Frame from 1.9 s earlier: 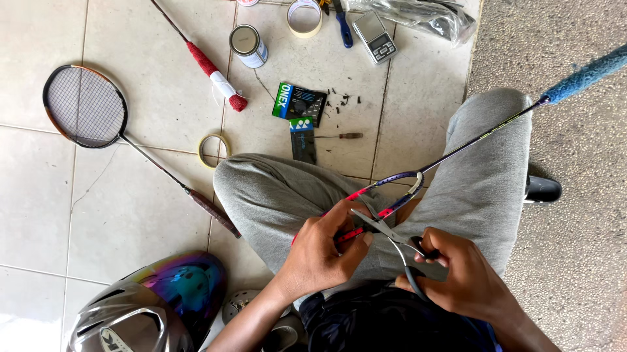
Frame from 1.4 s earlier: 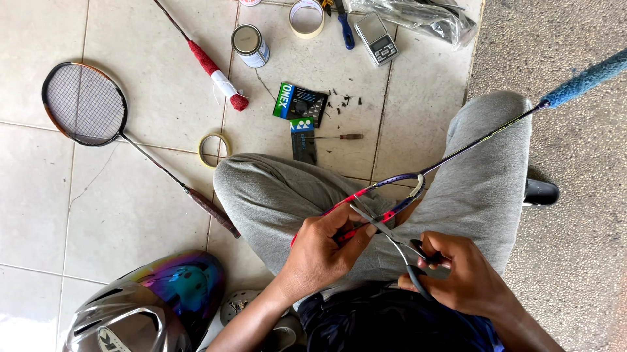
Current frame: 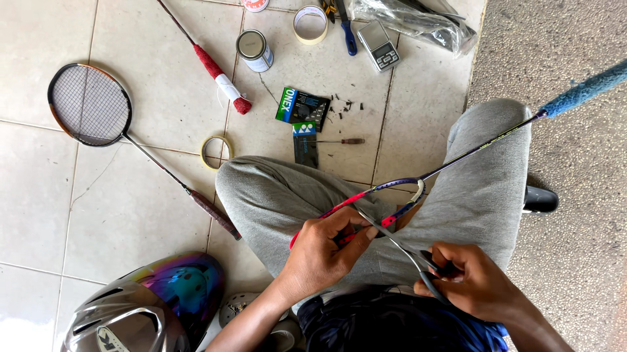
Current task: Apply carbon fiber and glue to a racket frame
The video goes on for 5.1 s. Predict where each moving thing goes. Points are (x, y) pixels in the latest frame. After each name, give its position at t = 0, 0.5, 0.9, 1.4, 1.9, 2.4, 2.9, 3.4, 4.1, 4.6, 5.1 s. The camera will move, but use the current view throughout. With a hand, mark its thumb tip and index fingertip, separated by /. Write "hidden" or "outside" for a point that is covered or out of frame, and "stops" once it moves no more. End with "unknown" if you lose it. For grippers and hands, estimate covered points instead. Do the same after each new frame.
red and navy unstrung racket with blue grip: (421, 179) (422, 179) (425, 179) (422, 180) (414, 177) (404, 181) (384, 169) (384, 170) (365, 170) (398, 175) (434, 206)
black-handled scissors: (401, 245) (400, 244) (399, 243) (419, 248) (402, 90) (402, 107) (402, 115) stops
left hand: (374, 231)/(367, 235) (374, 231)/(367, 233) (375, 232)/(366, 238) (372, 231)/(369, 226) (370, 258)/(348, 224) (339, 260)/(340, 246) (328, 237)/(332, 229) (333, 238)/(336, 229) (330, 239)/(338, 217) (325, 220)/(335, 213) (361, 256)/(378, 246)
right hand: (414, 285)/(455, 274) (412, 280)/(455, 272) (415, 284)/(453, 272) (438, 293)/(465, 287) (405, 106)/(430, 92) (419, 131)/(418, 118) (344, 192)/(329, 182) (341, 181)/(340, 183) (312, 125)/(290, 121) (367, 208)/(340, 176) (406, 236)/(388, 214)

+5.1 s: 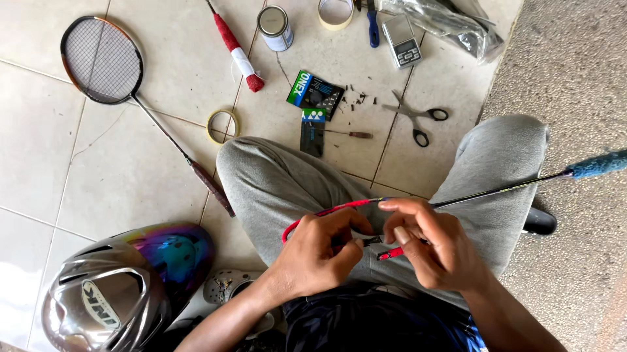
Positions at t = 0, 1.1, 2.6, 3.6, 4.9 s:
red and navy unstrung racket with blue grip: (431, 206) (425, 205) (421, 207) stops
left hand: (351, 246)/(369, 239) (362, 244)/(362, 251) (360, 251)/(370, 242) (351, 240)/(357, 243) (352, 237)/(354, 245)
right hand: (398, 232)/(384, 209) (380, 249)/(375, 236) (388, 236)/(374, 244) (393, 210)/(408, 195) (389, 210)/(406, 195)

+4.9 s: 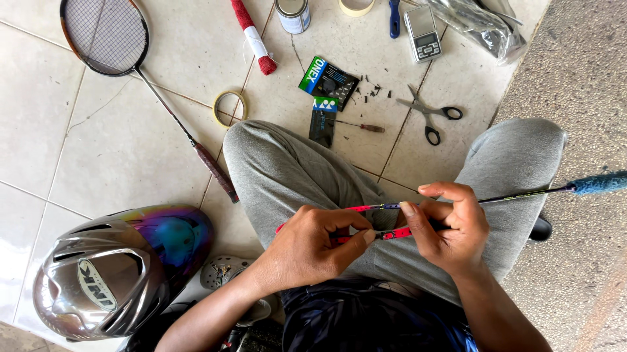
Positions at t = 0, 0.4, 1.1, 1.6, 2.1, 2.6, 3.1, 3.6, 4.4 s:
red and navy unstrung racket with blue grip: (441, 206) (441, 207) (442, 217) (438, 218) stops
left hand: (370, 233)/(370, 242) (356, 234)/(368, 236) (358, 238)/(363, 242) (357, 239)/(362, 247) (360, 241)/(364, 246) (360, 239)/(363, 244) (350, 241)/(365, 237) (352, 235)/(362, 238) (362, 236)/(368, 242)
right hand: (406, 207)/(425, 194) (403, 219)/(400, 204) (391, 232)/(371, 196) (373, 244)/(369, 232) (388, 238)/(377, 230) (376, 235)/(388, 247) (373, 235)/(378, 246) (374, 237)/(376, 247) (378, 228)/(389, 247)

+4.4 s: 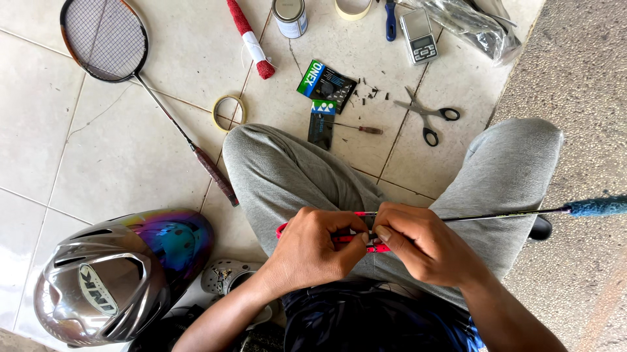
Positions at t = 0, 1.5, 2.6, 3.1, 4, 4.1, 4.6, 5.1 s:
left hand: (360, 236)/(366, 241) (359, 238)/(364, 241) (360, 235)/(363, 240) (360, 237)/(362, 243) (359, 231)/(349, 250) (354, 241)/(365, 238) (359, 245)/(373, 238) (363, 236)/(360, 248)
right hand: (377, 228)/(387, 247) (375, 238)/(377, 241) (396, 213)/(412, 199) (397, 212)/(415, 201) (393, 212)/(410, 200) stops

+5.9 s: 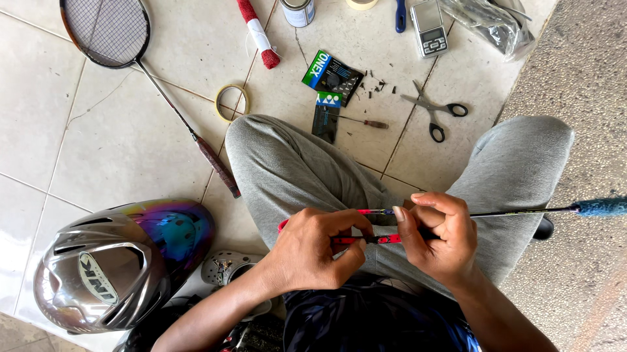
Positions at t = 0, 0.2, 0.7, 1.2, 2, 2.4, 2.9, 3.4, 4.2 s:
red and navy unstrung racket with blue grip: (443, 215) (442, 215) (442, 215) (441, 215) (440, 210) (444, 196) (410, 168) (401, 160) (394, 160)
small awl with brown handle: (365, 122) (365, 122) (365, 122) (365, 122) (365, 122) (365, 122) (356, 113) (366, 90) (360, 95)
left hand: (359, 246)/(371, 240) (363, 251)/(371, 238) (371, 250)/(371, 231) (371, 249)/(372, 233) (385, 239)/(373, 230) (392, 228)/(382, 220) (373, 196)/(362, 192) (369, 187)/(360, 181) (365, 182)/(357, 180)
right hand: (399, 211)/(416, 200) (399, 211)/(415, 200) (398, 210)/(415, 200) (397, 210)/(413, 199) (419, 213)/(420, 174) (388, 106)/(388, 89) (368, 120)/(361, 119) (373, 97)/(356, 85) (365, 101)/(354, 92)

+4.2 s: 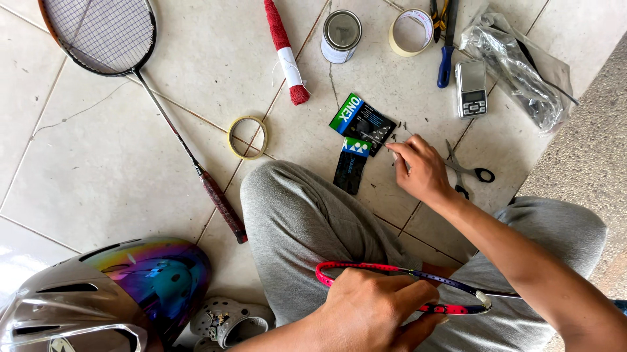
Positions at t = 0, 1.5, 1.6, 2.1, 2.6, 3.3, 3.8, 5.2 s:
red and navy unstrung racket with blue grip: (481, 293) (551, 297) (554, 301) (555, 300) (552, 301) (545, 301) (540, 300) (539, 302)
small awl with brown handle: (402, 156) outside outside outside outside outside outside outside
left hand: (442, 312)/(428, 302) (484, 334)/(460, 318) (485, 349)/(465, 325) (448, 348)/(471, 338) (448, 351)/(472, 342) (444, 350)/(469, 344) (442, 350)/(466, 341) (439, 349)/(464, 343)
right hand: (398, 156)/(388, 145) outside outside outside outside outside outside outside

